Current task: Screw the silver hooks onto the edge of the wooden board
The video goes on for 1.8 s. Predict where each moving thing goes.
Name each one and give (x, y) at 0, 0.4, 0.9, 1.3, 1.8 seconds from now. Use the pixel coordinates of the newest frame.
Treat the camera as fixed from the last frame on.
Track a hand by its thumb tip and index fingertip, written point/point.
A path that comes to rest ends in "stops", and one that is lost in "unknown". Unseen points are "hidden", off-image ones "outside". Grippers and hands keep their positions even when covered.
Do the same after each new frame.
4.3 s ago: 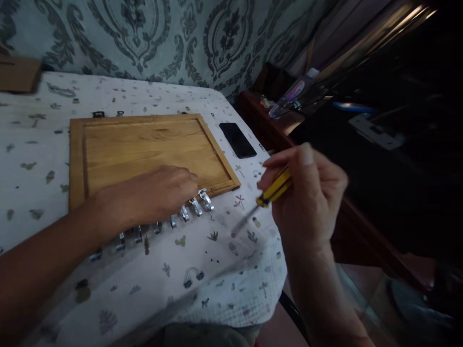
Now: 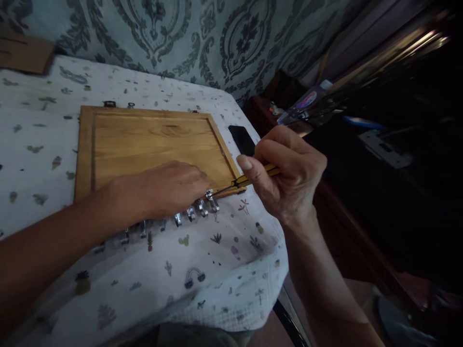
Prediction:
right hand: (232, 160)/(253, 174) (245, 173)/(229, 149) (221, 176)/(224, 163) (235, 184)/(229, 165) (239, 183)/(233, 172)

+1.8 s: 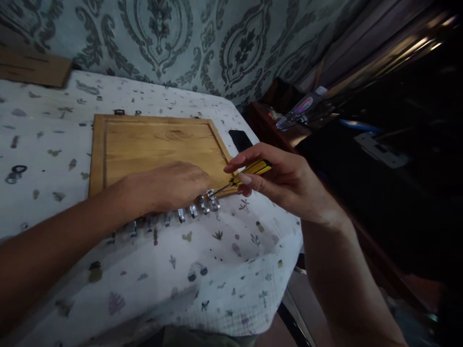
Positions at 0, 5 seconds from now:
right hand: (236, 180)/(232, 171) (231, 167)/(237, 155)

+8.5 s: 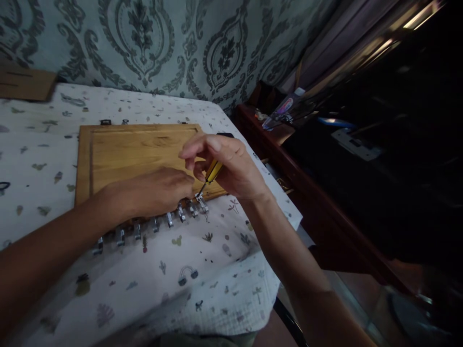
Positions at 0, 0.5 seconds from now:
right hand: (202, 138)/(186, 155) (209, 129)/(198, 134)

